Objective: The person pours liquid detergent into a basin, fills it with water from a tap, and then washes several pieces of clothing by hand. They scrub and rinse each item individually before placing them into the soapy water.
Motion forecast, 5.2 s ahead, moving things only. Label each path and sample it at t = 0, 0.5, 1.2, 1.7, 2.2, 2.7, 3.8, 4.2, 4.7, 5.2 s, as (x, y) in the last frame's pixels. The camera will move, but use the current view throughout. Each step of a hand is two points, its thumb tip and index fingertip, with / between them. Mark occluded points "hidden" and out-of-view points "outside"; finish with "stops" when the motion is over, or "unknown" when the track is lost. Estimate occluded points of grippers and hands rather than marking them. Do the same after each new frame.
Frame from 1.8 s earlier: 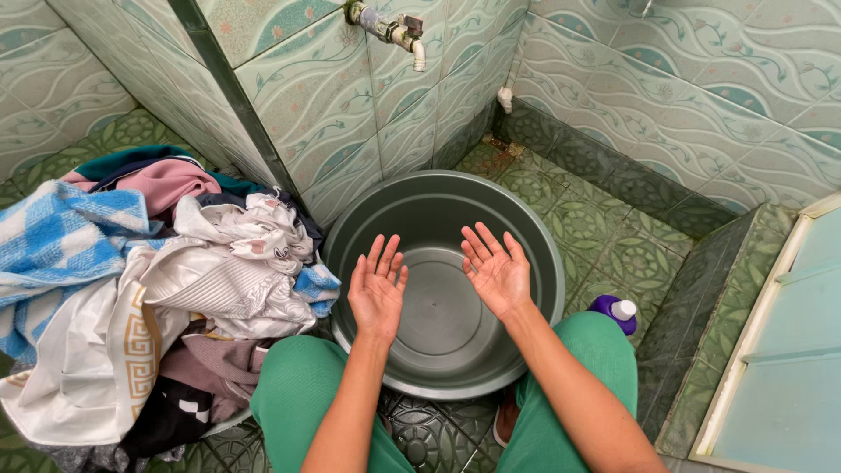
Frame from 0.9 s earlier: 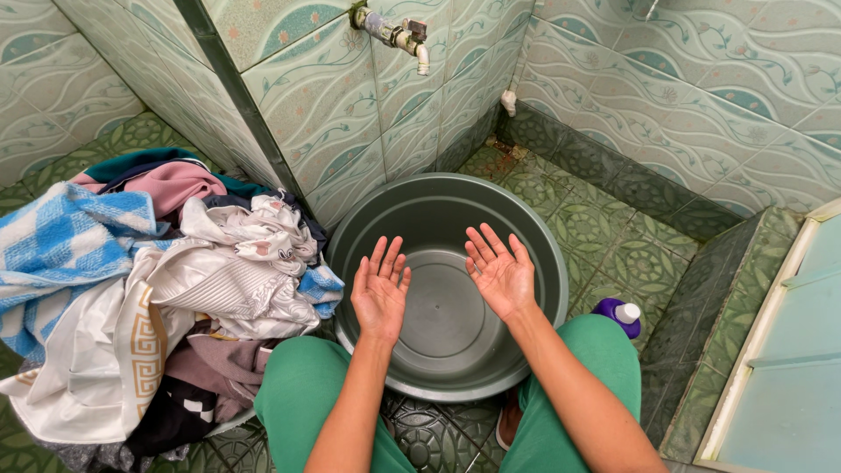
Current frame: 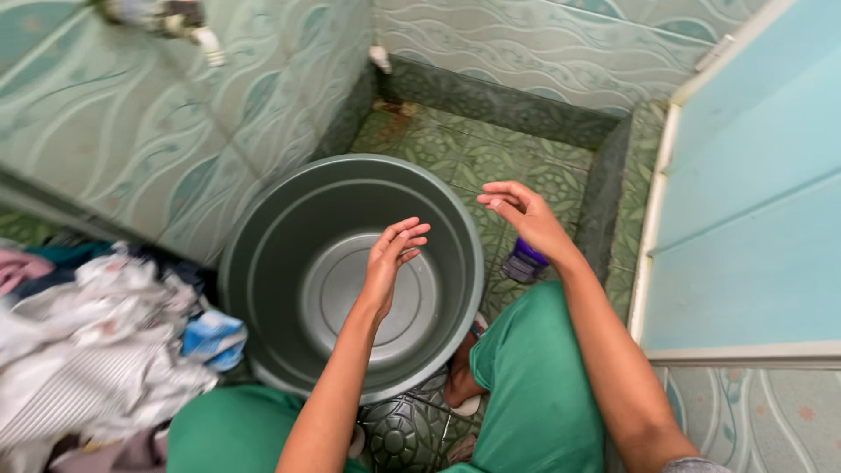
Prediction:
purple detergent bottle: (526, 259) (542, 256) (584, 225) (535, 180) (265, 286) (229, 297) (216, 266) (226, 270) stops
white bottle cap: (545, 272) (571, 242) (589, 222) (556, 162) (316, 257) (305, 262) (360, 274) (360, 281) stops
left hand: (403, 231)/(417, 220) (517, 243)/(522, 235) (538, 244)/(538, 225) (477, 249)/(447, 171) (380, 265)/(351, 218) (365, 271)/(341, 222) (288, 258)/(311, 219) (301, 254)/(326, 223) stops
right hand: (494, 202)/(484, 188) (525, 268)/(529, 242) (556, 261)/(570, 226) (492, 230)/(495, 179) (386, 231)/(409, 211) (398, 246)/(386, 200) (407, 270)/(405, 234) (401, 277)/(399, 242) stops

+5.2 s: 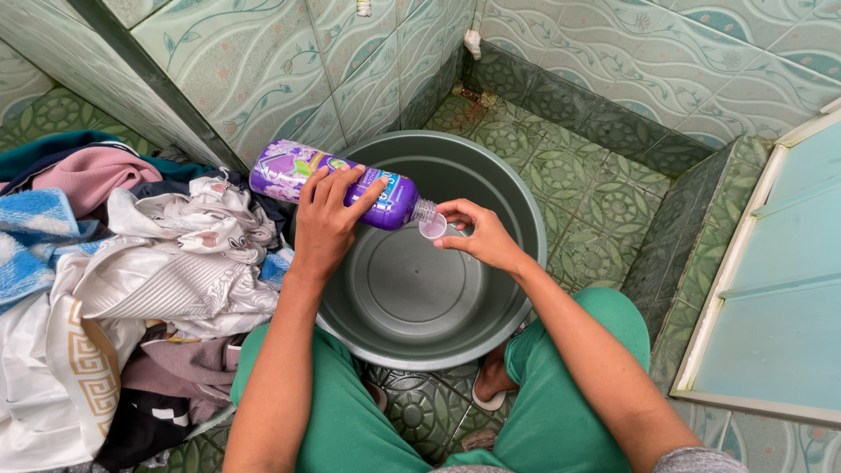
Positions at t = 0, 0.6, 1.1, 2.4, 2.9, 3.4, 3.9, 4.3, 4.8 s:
purple detergent bottle: (336, 187) (342, 195) (356, 194) (345, 194) (340, 190) (331, 168) (333, 157) (330, 153) (339, 177)
white bottle cap: (432, 226) (437, 221) (478, 198) (468, 165) (434, 196) (434, 203) (431, 205) (431, 205) (436, 199)
left hand: (349, 208)/(382, 179) (350, 220)/(376, 178) (378, 218)/(347, 166) (369, 214)/(343, 163) (349, 212)/(357, 162) (338, 188)/(372, 154) (346, 182)/(381, 152) (347, 176)/(380, 145) (354, 203)/(368, 149)
right hand: (436, 245)/(435, 211) (441, 242)/(438, 208) (481, 216)/(478, 182) (469, 192)/(457, 150) (435, 218)/(443, 167) (433, 226)/(441, 171) (432, 229)/(440, 171) (431, 230)/(439, 172) (437, 223)/(447, 166)

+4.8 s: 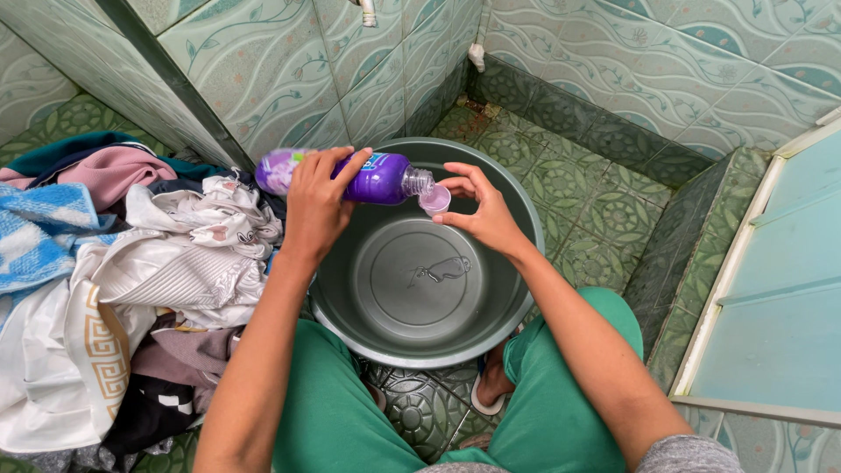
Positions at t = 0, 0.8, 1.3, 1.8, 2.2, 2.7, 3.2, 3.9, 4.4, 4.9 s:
purple detergent bottle: (339, 176) (353, 194) (356, 193) (366, 202) (373, 209) (359, 194) (342, 189) (329, 161) (332, 154) (332, 149)
white bottle cap: (434, 198) (469, 174) (466, 166) (450, 181) (440, 190) (474, 176) (451, 197) (432, 202) stops
left hand: (354, 202)/(367, 148) (371, 221)/(336, 170) (376, 220)/(340, 167) (386, 229)/(358, 177) (393, 232)/(372, 177) (377, 219)/(346, 168) (354, 212)/(366, 163) (341, 178)/(372, 143) (346, 173)/(377, 139) (346, 169)/(379, 133)
right hand: (435, 222)/(445, 166) (467, 188)/(468, 155) (465, 179)/(467, 147) (455, 188)/(445, 157) (445, 199)/(431, 171) (474, 186)/(477, 161) (454, 219)/(452, 182) (434, 225)/(431, 190) stops

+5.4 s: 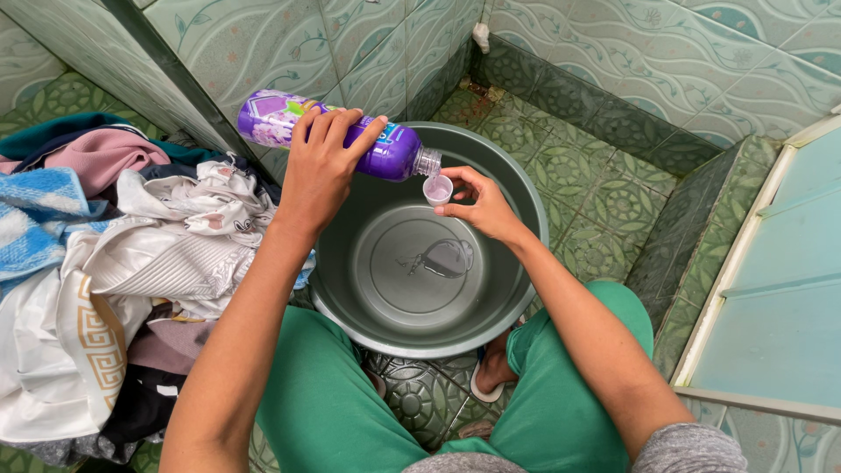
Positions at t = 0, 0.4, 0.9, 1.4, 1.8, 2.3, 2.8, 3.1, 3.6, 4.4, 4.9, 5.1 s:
purple detergent bottle: (334, 135) (333, 135) (327, 141) (330, 168) (345, 190) (333, 189) (332, 190) (337, 189) (337, 190) (338, 198) (351, 209) (357, 209)
white bottle cap: (438, 188) (437, 187) (434, 188) (430, 188) (452, 191) (454, 130) (446, 144) (437, 162) (429, 143) (429, 171) (401, 176) (405, 179)
left hand: (348, 156)/(381, 116) (347, 155)/(381, 116) (343, 162)/(378, 123) (358, 194)/(360, 133) (370, 220)/(343, 165) (373, 216)/(343, 163) (375, 216)/(342, 162) (377, 217)/(343, 163) (377, 220)/(345, 165) (379, 226)/(351, 171) (394, 233)/(374, 178) (400, 232)/(379, 178)
right hand: (438, 211)/(438, 176) (438, 212)/(438, 175) (436, 211)/(436, 176) (438, 212)/(434, 174) (468, 209)/(456, 173) (487, 145)/(480, 112) (474, 152)/(475, 124) (460, 165)/(456, 140) (461, 152)/(453, 123) (445, 157)/(444, 163) (435, 188)/(421, 171) (426, 184)/(427, 167)

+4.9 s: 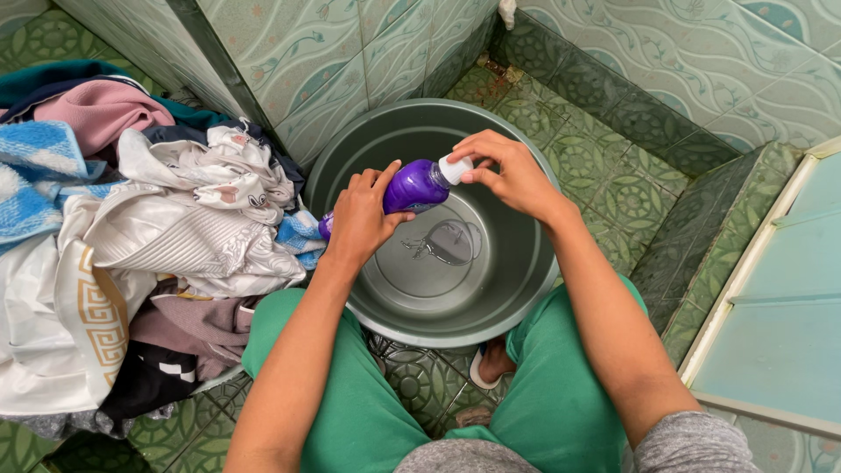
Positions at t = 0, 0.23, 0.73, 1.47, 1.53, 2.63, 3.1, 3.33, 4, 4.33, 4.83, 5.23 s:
purple detergent bottle: (388, 197) (392, 198) (401, 200) (453, 150) (463, 132) (472, 202) (593, 226) stops
white bottle cap: (455, 168) (452, 171) (459, 171) (498, 130) (508, 111) (484, 196) (607, 220) stops
left hand: (414, 221)/(398, 161) (419, 221)/(404, 162) (424, 221)/(410, 166) (463, 183)/(449, 120) (474, 169)/(456, 104) (470, 202)/(455, 181) (435, 154)/(440, 141) (402, 75)/(406, 68) outside outside (364, 147)/(362, 123) (369, 139)/(367, 118)
right hand: (464, 178)/(452, 159) (453, 173)/(455, 155) (460, 174)/(466, 161) (478, 157)/(498, 120) (489, 135)/(511, 100) (480, 207)/(485, 181) (507, 158)/(486, 159) (494, 123)/(468, 127) (479, 86)/(460, 84) (473, 74)/(459, 71) (411, 91)/(394, 91) (399, 87)/(404, 100)

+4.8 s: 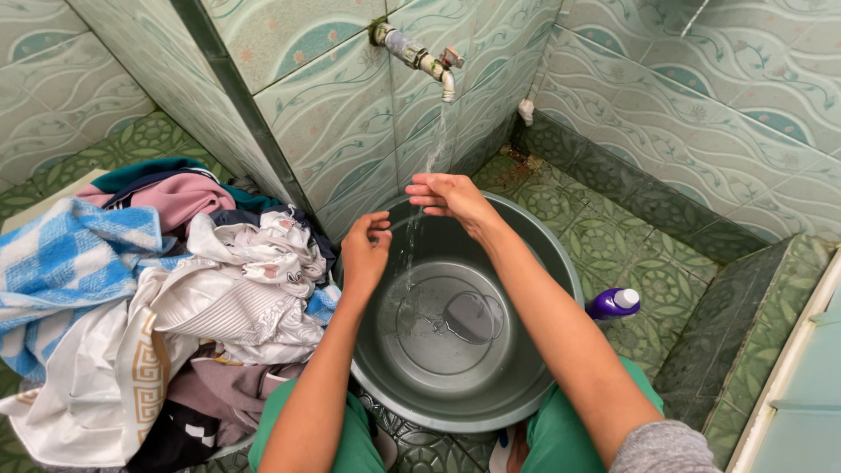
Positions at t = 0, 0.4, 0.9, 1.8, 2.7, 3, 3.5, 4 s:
left hand: (387, 229)/(386, 208) (391, 222)/(391, 204) (400, 222)/(400, 204) (378, 228)/(376, 210) (394, 230)/(393, 212) (390, 237)/(390, 222) (365, 277)/(358, 246) (361, 294)/(353, 275)
right hand: (431, 181)/(416, 179) (421, 176)/(425, 186) (421, 172)/(418, 189) (435, 82)/(439, 75) (448, 63)/(442, 61) (459, 151)/(441, 158) (418, 235)/(412, 238) (428, 238)/(417, 237)

